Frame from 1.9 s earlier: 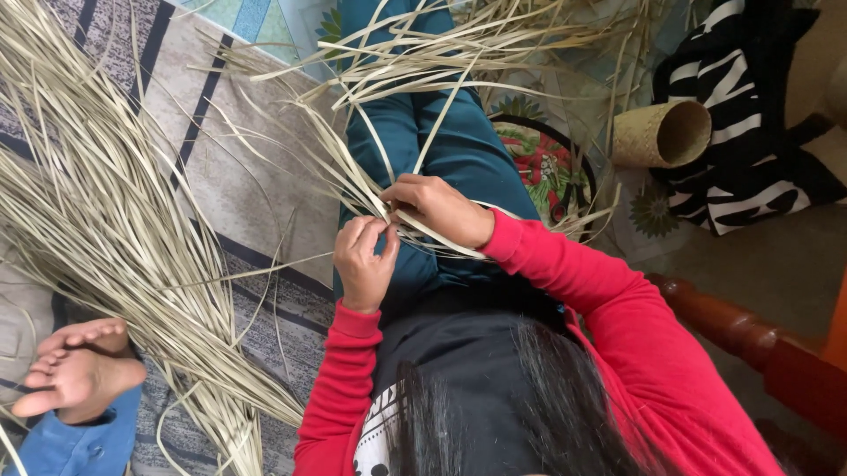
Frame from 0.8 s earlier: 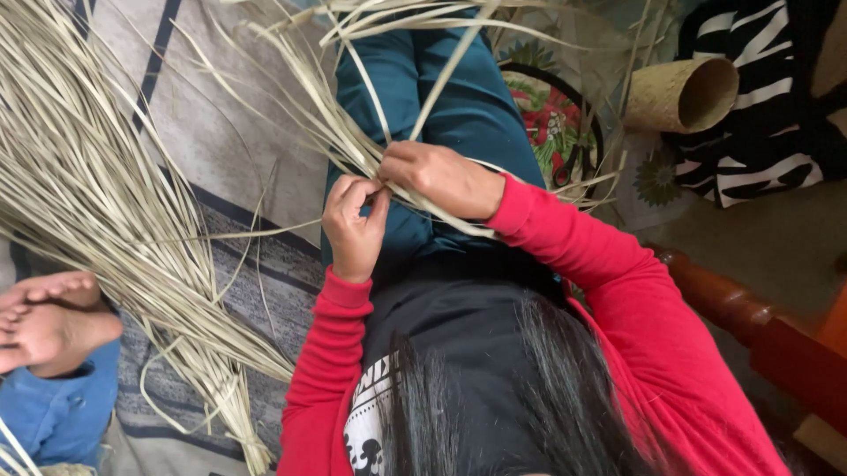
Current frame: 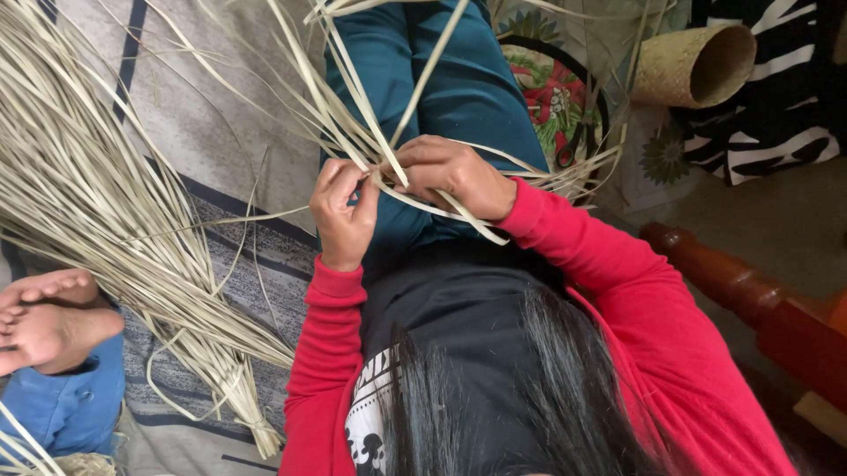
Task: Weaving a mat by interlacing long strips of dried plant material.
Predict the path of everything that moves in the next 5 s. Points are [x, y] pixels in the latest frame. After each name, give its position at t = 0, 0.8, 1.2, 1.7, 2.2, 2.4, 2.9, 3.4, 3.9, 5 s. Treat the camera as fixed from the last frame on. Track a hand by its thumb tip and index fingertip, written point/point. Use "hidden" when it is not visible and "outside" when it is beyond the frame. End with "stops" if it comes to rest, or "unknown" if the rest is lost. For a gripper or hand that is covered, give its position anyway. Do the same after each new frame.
partly woven bunch of dried palm strips: [380, 175] [392, 175] [393, 174] [377, 181] [386, 172] [386, 172] [395, 173] [395, 168] [407, 172] [378, 178]
left hand: [376, 172]/[380, 175] [399, 177]/[387, 188] [391, 178]/[385, 176] [380, 167]/[377, 169] [383, 168]/[381, 164] [382, 171]/[380, 164] [388, 161]/[389, 164] [389, 166]/[394, 165] [394, 173]/[390, 171] [390, 166]/[381, 180]
right hand: [393, 191]/[409, 195] [401, 170]/[395, 165] [389, 140]/[393, 137] [371, 160]/[381, 159] [401, 187]/[405, 183] [401, 187]/[403, 190] [408, 178]/[427, 165] [402, 169]/[418, 180] [659, 63]/[571, 138] [386, 185]/[383, 174]

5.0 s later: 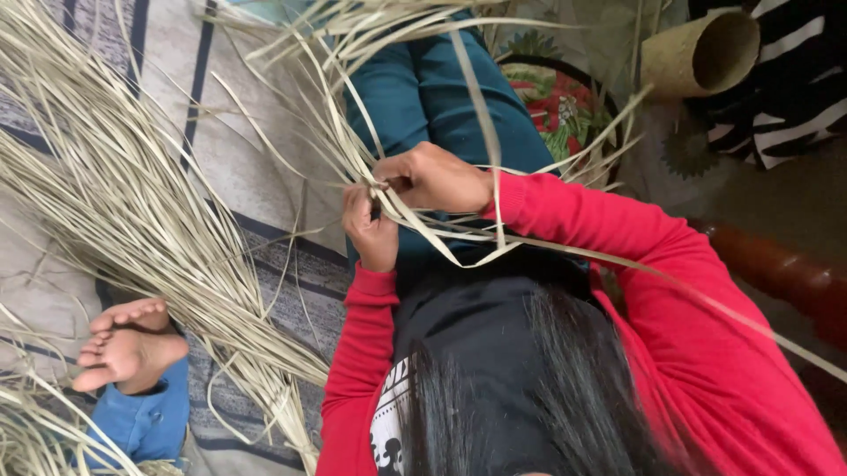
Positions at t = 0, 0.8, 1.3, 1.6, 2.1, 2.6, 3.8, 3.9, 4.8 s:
partly woven bunch of dried palm strips: [384, 194] [373, 198] [375, 199] [380, 200] [390, 203] [396, 219] [393, 212] [392, 210] [383, 207]
left hand: [394, 183]/[388, 196] [390, 189]/[375, 196] [396, 193]/[386, 192] [402, 200]/[391, 202] [394, 198]/[379, 205] [403, 217]/[391, 223] [394, 219]/[383, 229] [393, 218]/[384, 227] [385, 204]/[376, 207]
right hand: [391, 200]/[386, 190] [381, 200]/[381, 191] [377, 190]/[375, 190] [373, 181]/[371, 184] [583, 167]/[564, 148] [442, 174]/[440, 177] [394, 191]/[395, 196] [396, 190]/[402, 196] [385, 187]/[381, 183]

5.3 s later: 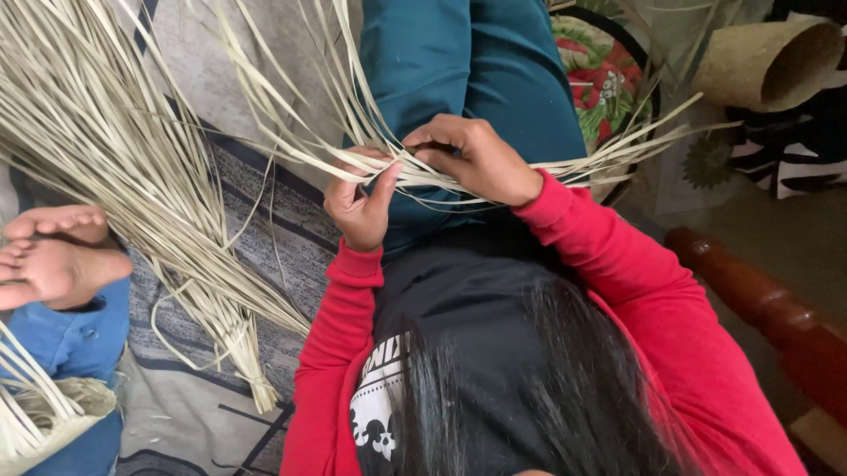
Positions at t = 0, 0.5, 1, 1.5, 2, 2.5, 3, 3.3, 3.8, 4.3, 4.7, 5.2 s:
partly woven bunch of dried palm strips: [404, 161] [394, 152] [391, 156] [390, 157] [396, 149] [399, 151] [388, 165] [386, 162] [377, 163] stops
left hand: [404, 165]/[389, 166] [393, 151]/[378, 151] [397, 153]/[383, 149] [392, 153]/[380, 143] [386, 152]/[378, 144] [403, 153]/[391, 150] [400, 166]/[377, 163] [387, 166]/[378, 167] [377, 162]/[361, 170] [380, 170]/[371, 168] stops
right hand: [419, 153]/[410, 144] [412, 139]/[411, 144] [378, 139]/[371, 131] [374, 141]/[367, 144] [418, 138]/[407, 135] [410, 140]/[411, 147] [389, 160]/[373, 148] [396, 149]/[390, 148] [387, 155]/[370, 145] [383, 162]/[375, 153] [387, 164]/[381, 158] [384, 164]/[372, 155]

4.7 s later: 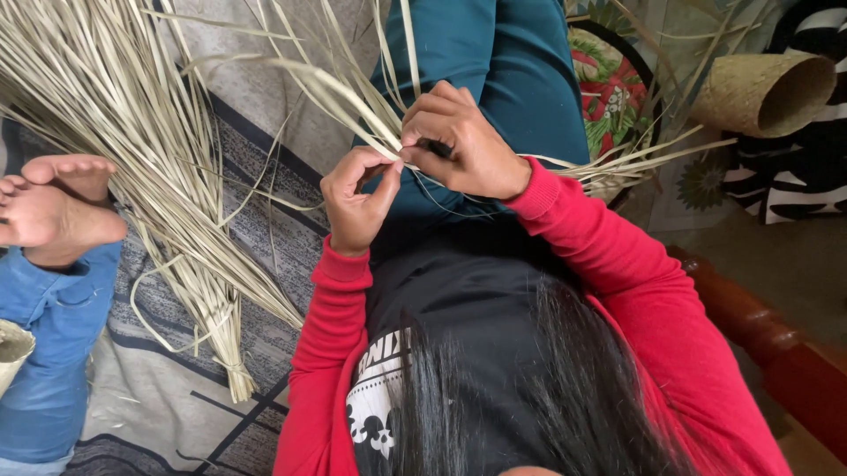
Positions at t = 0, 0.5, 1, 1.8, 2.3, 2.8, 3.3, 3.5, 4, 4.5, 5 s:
partly woven bunch of dried palm strips: [402, 156] [403, 157] [409, 161] [404, 160] [416, 155] [433, 166] [413, 153] [379, 117] [412, 95] [439, 95] [466, 93]
left hand: [397, 166]/[391, 161] [398, 164]/[395, 158] [401, 170]/[405, 162] [410, 158]/[399, 156] [399, 161]/[398, 161] [416, 178]/[453, 106] [409, 117]/[408, 127] [379, 62]/[372, 58] outside [383, 96]/[389, 45] [476, 95]/[477, 27]
right hand: [409, 157]/[406, 150] [408, 156]/[396, 146] [408, 161]/[418, 156] [403, 165]/[400, 156] [512, 173]/[497, 97] [488, 179]/[468, 145] [594, 191]/[586, 172] [636, 198]/[620, 152] [590, 212]/[562, 185] [567, 182]/[559, 134] [487, 79]/[484, 79]

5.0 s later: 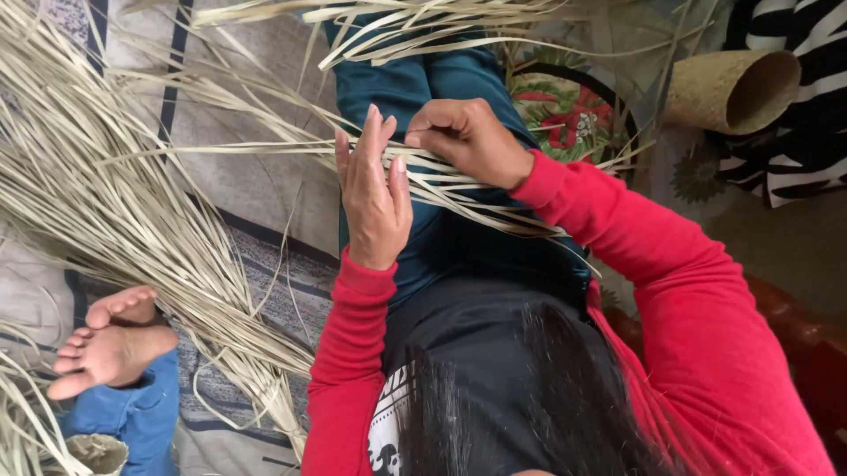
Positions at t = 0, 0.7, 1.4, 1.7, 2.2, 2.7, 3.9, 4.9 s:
partly woven bunch of dried palm strips: [394, 157] [408, 192] [414, 179] [441, 181] [425, 167] [366, 188] [366, 189] [379, 190]
single dried palm strip: hidden hidden [539, 128] [517, 130] [551, 143] [393, 151] [380, 166] [392, 171]
left hand: [400, 157]/[379, 113] [410, 189]/[413, 162] [411, 144]/[436, 116] [465, 211]/[480, 121] [454, 250]/[439, 243] [299, 227]/[303, 219] [379, 198]/[359, 203] [377, 197]/[374, 190]
right hand: [412, 142]/[409, 142] [447, 78]/[440, 44] [435, 155]/[431, 143] [473, 183]/[467, 176] [542, 242]/[472, 222] [376, 173]/[371, 174] [375, 190]/[372, 185] [393, 204]/[372, 182]

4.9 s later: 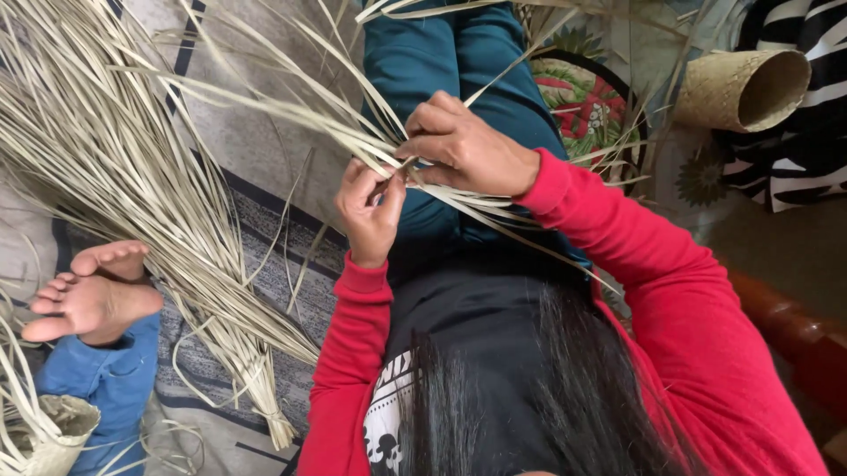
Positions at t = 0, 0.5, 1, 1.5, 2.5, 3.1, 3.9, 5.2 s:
left hand: [401, 174]/[399, 166] [398, 173]/[399, 177] [404, 171]/[402, 176] [419, 169]/[415, 164] [404, 169]/[401, 167] [415, 175]/[409, 174] [391, 168]/[384, 175] [397, 168]/[390, 162]
right hand: [418, 183]/[400, 157] [416, 179]/[411, 173] [418, 175]/[407, 172] [390, 152]/[402, 144] [439, 177]/[423, 174] [428, 179]/[407, 163] [404, 175]/[407, 165] [494, 246]/[458, 235]

